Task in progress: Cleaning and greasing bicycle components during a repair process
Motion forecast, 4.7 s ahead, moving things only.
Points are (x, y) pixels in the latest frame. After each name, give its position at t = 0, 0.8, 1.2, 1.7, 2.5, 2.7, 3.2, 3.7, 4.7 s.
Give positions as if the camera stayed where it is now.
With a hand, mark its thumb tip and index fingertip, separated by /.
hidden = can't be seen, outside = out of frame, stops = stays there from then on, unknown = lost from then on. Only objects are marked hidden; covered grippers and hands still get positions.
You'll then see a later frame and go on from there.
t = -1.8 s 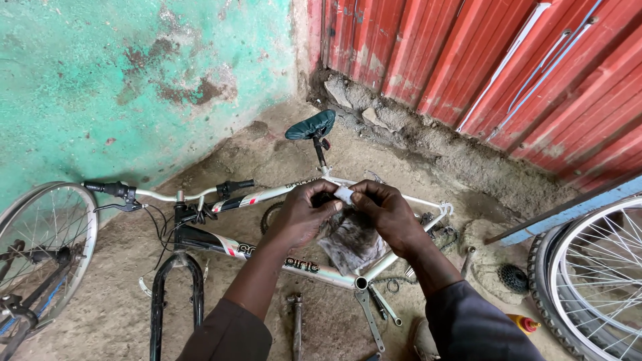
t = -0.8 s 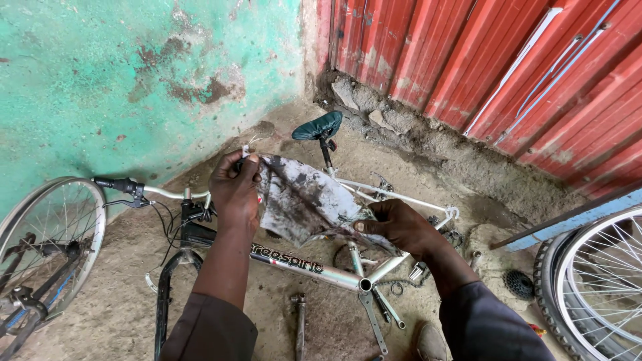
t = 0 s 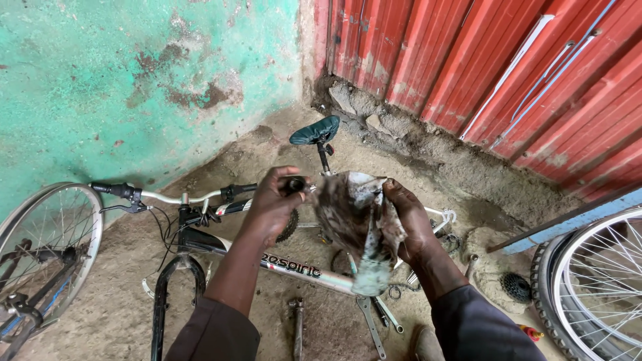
grease-stained white rag: (361, 223) (358, 226) (360, 207) (361, 230) (366, 222) (360, 229) (357, 231) (360, 233) (374, 226)
small black bearing cup: (293, 186) (333, 190) (341, 198) (345, 196) (352, 194) (352, 194) (352, 197) (353, 198) (347, 196)
left hand: (306, 194)/(298, 168) (335, 197)/(339, 181) (340, 198)/(340, 185) (343, 198)/(345, 182) (342, 190)/(349, 187) (343, 189)/(350, 188) (344, 187)/(349, 192) (344, 186)/(347, 195) (336, 185)/(347, 181)
right hand: (398, 192)/(394, 190) (344, 213)/(354, 186) (342, 209)/(355, 211) (350, 207)/(366, 206) (361, 194)/(360, 191) (361, 196)/(360, 196) (361, 199)/(358, 202) (356, 198)/(353, 199) (373, 186)/(376, 182)

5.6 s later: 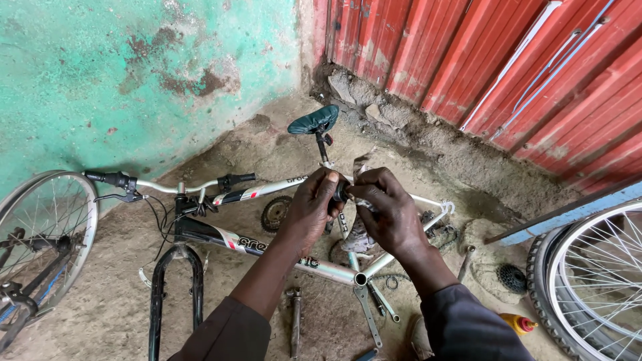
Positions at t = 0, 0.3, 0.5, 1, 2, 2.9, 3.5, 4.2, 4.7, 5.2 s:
grease-stained white rag: (358, 229) (348, 230) (339, 236) (348, 219) (347, 219) (376, 209) (350, 234) (353, 240) (348, 241) (349, 244)
small black bearing cup: (341, 190) (340, 188) (339, 190) (323, 175) (328, 177) (335, 182) (339, 185) (322, 174) (337, 183) (340, 187)
left hand: (331, 175)/(344, 187) (329, 177)/(340, 187) (328, 177)/(336, 182) (307, 165)/(327, 171) (313, 170)/(323, 171) (366, 206)/(366, 203) (325, 175)/(337, 183) (307, 165)/(323, 169) (322, 172)/(336, 176) (327, 175)/(336, 182)
right hand: (357, 204)/(351, 195) (355, 211)/(344, 198) (350, 209)/(343, 202) (361, 191)/(365, 179) (345, 207)/(351, 189) (375, 178)/(379, 181) (360, 187)/(366, 177) (353, 197)/(352, 195) (352, 193)/(353, 189) (349, 198)/(352, 198)

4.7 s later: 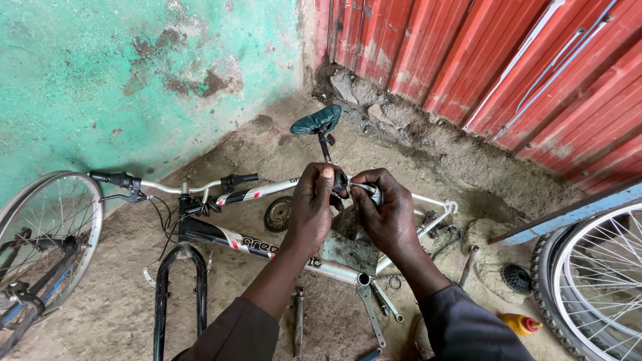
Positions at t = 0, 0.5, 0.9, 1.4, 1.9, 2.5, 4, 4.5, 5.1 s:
grease-stained white rag: (350, 239) (350, 241) (358, 233) (348, 278) (350, 277) (387, 239) (369, 246) (374, 242) (355, 247)
small black bearing cup: (339, 180) (342, 184) (339, 182) (347, 201) (359, 212) (409, 199) (354, 187) (353, 183) (350, 187)
left hand: (324, 170)/(338, 174) (329, 173)/(338, 179) (324, 167)/(341, 180) (317, 187)/(335, 186) (341, 191)/(345, 177) (385, 236)/(378, 234) (357, 205)/(353, 176) (350, 200)/(351, 168) (350, 195)/(347, 171)
right hand: (353, 190)/(355, 187) (351, 195)/(353, 196) (360, 197)/(361, 191) (369, 198)/(370, 196) (378, 192)/(379, 192) (418, 180)/(416, 185) (369, 185)/(370, 181) (365, 189)/(368, 186) (361, 187)/(365, 188)

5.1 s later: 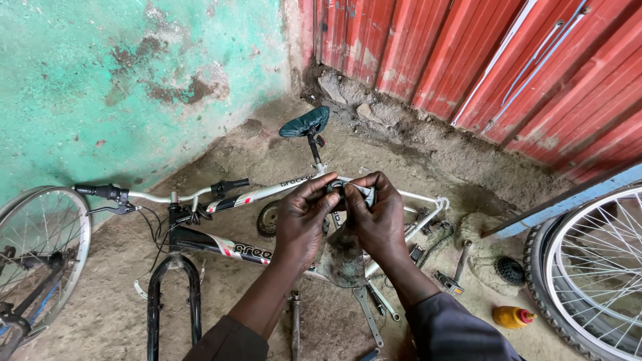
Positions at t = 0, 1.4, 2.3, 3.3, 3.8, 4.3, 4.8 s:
grease-stained white rag: (344, 251) (353, 251) (356, 257) (346, 257) (345, 261) (340, 266) (371, 266)
left hand: (338, 199)/(334, 175) (326, 190)/(326, 168) (327, 191)/(323, 167) (330, 190)/(323, 167) (333, 193)/(327, 170) (334, 193)/(329, 170) (330, 195)/(322, 173)

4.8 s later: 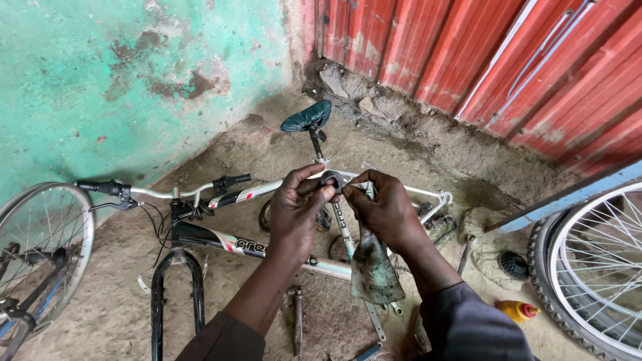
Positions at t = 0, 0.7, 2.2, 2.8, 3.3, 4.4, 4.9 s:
grease-stained white rag: (372, 261) (361, 254) (331, 222) (338, 212) (348, 207) (341, 224) (335, 210)
small black bearing cup: (332, 183) (337, 180) (327, 189) (315, 177) (323, 185) (318, 186) (317, 197)
left hand: (331, 190)/(323, 167) (332, 190)/(326, 167) (321, 176)/(333, 172) (308, 172)/(315, 161) (313, 178)/(330, 167) (300, 168)/(325, 180) (311, 181)/(322, 198)
right hand: (347, 193)/(348, 194) (347, 183)/(350, 181) (341, 187)/(345, 181) (345, 190)/(344, 191) (351, 186)/(345, 193) (338, 198)/(343, 192) (336, 217)/(323, 196)

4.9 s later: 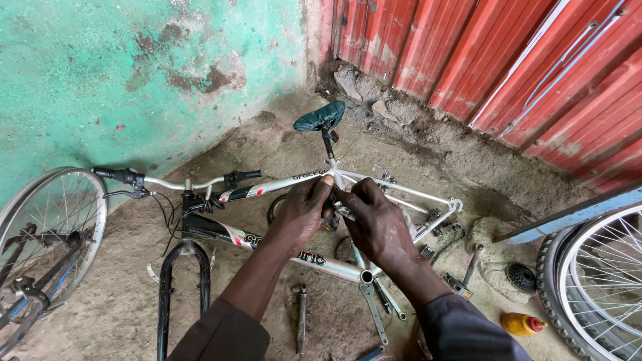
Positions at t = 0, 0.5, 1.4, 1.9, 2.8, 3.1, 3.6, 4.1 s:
grease-stained white rag: (347, 213) (332, 257) (366, 247) (366, 247) (351, 266) (350, 237) (336, 224) (326, 209)
small black bearing cup: (330, 199) (332, 200) (336, 203) (337, 199) (326, 175) (318, 172) (307, 168) (299, 167)
left hand: (325, 182)/(334, 200) (324, 185)/(329, 194) (333, 185)/(344, 201) (331, 184)/(335, 196) (322, 177)/(332, 168) (312, 172)/(319, 162) (302, 170)/(304, 161) (296, 169)/(294, 159)
right hand: (347, 219)/(336, 198) (339, 210)/(337, 200) (358, 225)/(349, 211) (358, 219)/(349, 204) (368, 193)/(364, 197) (355, 204)/(352, 207) (356, 199)/(367, 193) (337, 215)/(348, 201)

